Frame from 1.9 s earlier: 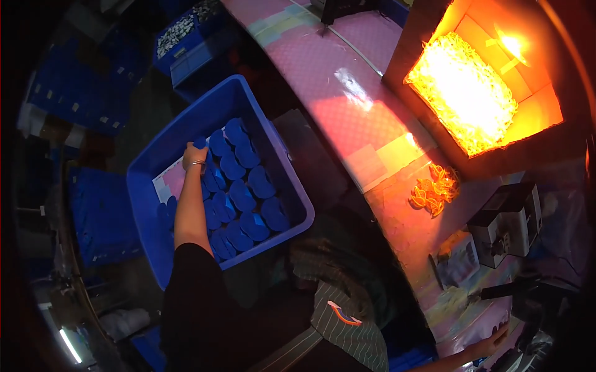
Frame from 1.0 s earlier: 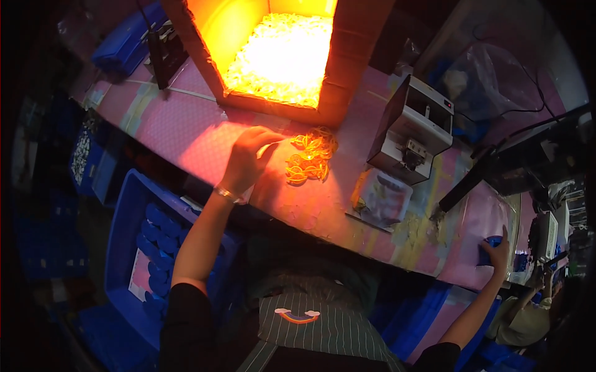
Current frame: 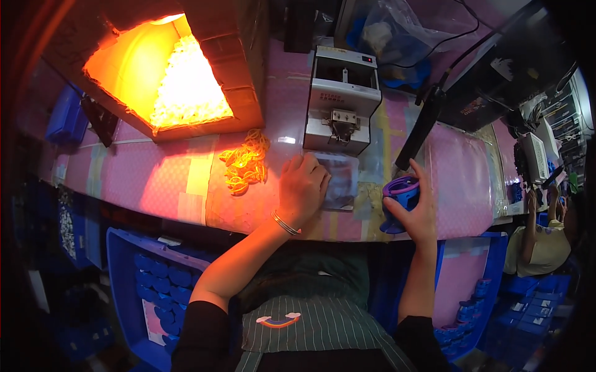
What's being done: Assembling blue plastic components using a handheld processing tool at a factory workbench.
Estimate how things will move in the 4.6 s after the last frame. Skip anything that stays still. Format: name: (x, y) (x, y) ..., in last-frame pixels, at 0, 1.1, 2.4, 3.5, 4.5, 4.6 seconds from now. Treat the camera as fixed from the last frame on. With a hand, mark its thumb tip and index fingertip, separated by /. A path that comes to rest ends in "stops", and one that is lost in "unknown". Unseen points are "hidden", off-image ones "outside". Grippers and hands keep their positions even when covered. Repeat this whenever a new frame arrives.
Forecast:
black electric screwdriver: (419, 130) (419, 130) (367, 111) (398, 94) (332, 110) (334, 109)
blue and purple housing half: (397, 205) (333, 183) (331, 178) (334, 178) (314, 174) (314, 172)
blue housing half with purple rim: (407, 198) (424, 184) (427, 189) stops
left hand: (326, 177)/(323, 176) (323, 213)/(324, 164) (332, 207)/(344, 184) (332, 207)/(344, 184) (330, 211)/(338, 193) (329, 210)/(337, 193)
right hand: (387, 201)/(412, 160) (414, 175)/(435, 150) (334, 108)/(344, 102) (367, 83)/(371, 85) (304, 123)/(320, 101) (300, 129)/(315, 105)

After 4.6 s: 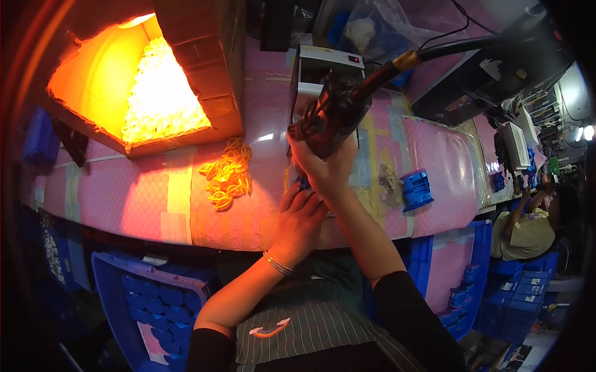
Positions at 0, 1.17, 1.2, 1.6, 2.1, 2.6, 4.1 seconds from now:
black electric screwdriver: (331, 116) (406, 135) stops
blue and purple housing half: (303, 179) (323, 185) (320, 185) (306, 181) (301, 186) (306, 179) (143, 330)
blue housing half with purple rim: (416, 190) (416, 190) (419, 189) (405, 190) (328, 189) (328, 186) (146, 326)
left hand: (321, 217)/(328, 198) (325, 208)/(321, 187) (324, 207)/(319, 187) (303, 207)/(310, 189) (282, 201)/(287, 188) (310, 214)/(322, 197) (144, 325)/(143, 339)
right hand: (291, 137)/(307, 110) (387, 190)/(408, 147) (390, 199)/(410, 156) (382, 203)/(409, 169) (327, 214)/(341, 155) (324, 211)/(334, 155) (411, 163)/(406, 148)

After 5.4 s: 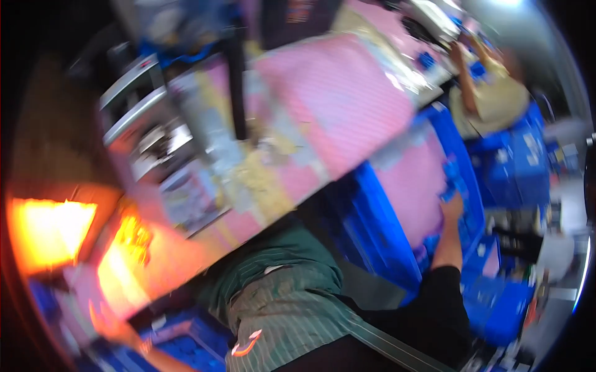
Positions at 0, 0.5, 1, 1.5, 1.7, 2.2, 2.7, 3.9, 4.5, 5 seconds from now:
black electric screwdriver: (237, 88) (237, 88) (237, 88) (237, 88) (237, 88) (237, 88) (237, 88) (251, 81) (128, 105) (132, 134)
blue and purple housing half: (448, 194) (447, 162) (221, 211) (205, 216) (204, 219) (187, 225) (163, 233) (163, 220) (150, 222) (143, 225)
blue housing half with purple rim: (452, 191) (451, 155) (283, 157) (280, 159) (281, 160) (278, 164) (260, 168) (285, 126) stops
left hand: (100, 306)/(90, 303) (126, 226)/(123, 221) (129, 203)/(124, 202) (176, 245)/(173, 242) (172, 236)/(166, 233) (190, 199)/(191, 193) (198, 205)/(192, 186) (230, 226)/(211, 198) (219, 218)/(211, 193) (218, 218)/(209, 190)
right hand: (440, 198)/(458, 187) (441, 162)/(457, 154) (320, 158)/(290, 139) (299, 170)/(290, 123) (304, 175)/(289, 121) (297, 186)/(282, 124) (279, 198)/(262, 122) (240, 80)/(268, 50) (111, 103)/(121, 94) (123, 144)/(129, 137)

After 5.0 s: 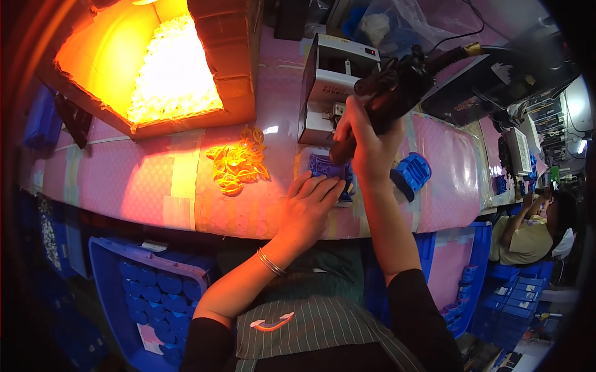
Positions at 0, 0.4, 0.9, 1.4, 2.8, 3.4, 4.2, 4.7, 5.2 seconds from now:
black electric screwdriver: (384, 107) (377, 121) (376, 134) (397, 88) (345, 102) (414, 106) (415, 127) stops
blue and purple housing half: (328, 171) (323, 170) (320, 167) (331, 173) (339, 169) (321, 168) (330, 176) (314, 171) (316, 170)
blue housing half with purple rim: (411, 175) (411, 175) (411, 175) (411, 175) (411, 175) (411, 175) (390, 176) (335, 175) (332, 176)
left hand: (325, 204)/(340, 180) (328, 204)/(340, 181) (326, 204)/(339, 182) (328, 203)/(341, 181) (318, 203)/(326, 190) (317, 195)/(323, 176) (309, 194)/(318, 182) (309, 191)/(315, 177) (318, 208)/(334, 181)
right hand: (352, 98)/(356, 99) (339, 122)/(346, 114) (339, 133)/(350, 121) (369, 70)/(376, 73) (296, 118)/(327, 100) (390, 118)/(411, 107) (386, 198)/(418, 151) (333, 201)/(337, 145) (329, 199)/(341, 147)

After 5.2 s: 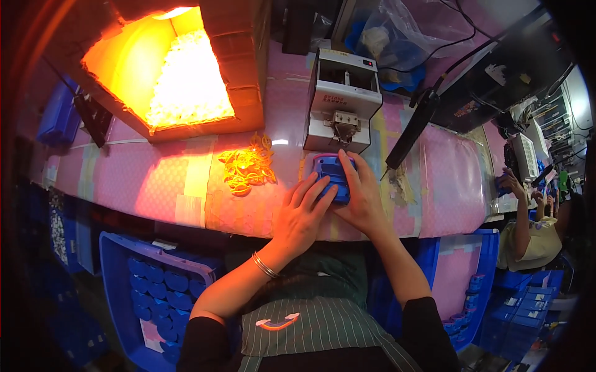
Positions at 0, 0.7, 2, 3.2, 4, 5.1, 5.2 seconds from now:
black electric screwdriver: (412, 132) (412, 132) (412, 132) (412, 132) (412, 132) (402, 93) (398, 89)
blue and purple housing half: (319, 174) (235, 241) hidden hidden hidden hidden hidden
blue housing half with purple rim: (333, 179) (224, 236) hidden hidden hidden hidden hidden
blue and purple housing half: hidden hidden (483, 175) (435, 192) (365, 200) (332, 179) (332, 178)
blue housing half with purple rim: hidden hidden (488, 171) (448, 189) (391, 187) (422, 181) (422, 181)
left hand: (321, 210)/(335, 184) (239, 262)/(210, 229) (129, 240)/(122, 232) (323, 178)/(319, 177) (361, 224)/(367, 179) (335, 208)/(342, 185) (335, 208)/(342, 185)
right hand: (332, 202)/(342, 152) (262, 215)/(258, 192) (479, 185)/(499, 175) (428, 202)/(463, 165) (379, 205)/(400, 167) (380, 79)/(390, 80) (374, 77)/(383, 78)

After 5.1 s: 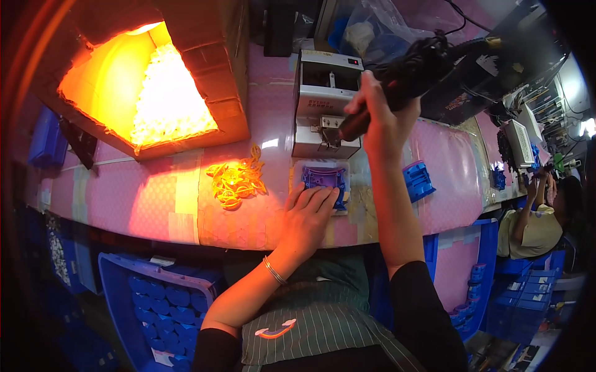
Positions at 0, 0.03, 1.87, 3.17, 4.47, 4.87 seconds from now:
black electric screwdriver: (393, 93) (389, 90) (368, 85) (377, 115) (406, 127) (406, 127)
blue and purple housing half: (324, 184) (324, 183) hidden (319, 184) (305, 185) (308, 179)
blue housing half with purple rim: (418, 181) (418, 181) (418, 181) (418, 181) (325, 184) (325, 184)
right hand: (368, 79)/(379, 79) (362, 77)/(372, 78) (340, 76)/(347, 75) (336, 111)/(349, 102) (327, 207)/(328, 153) (330, 206)/(331, 154)

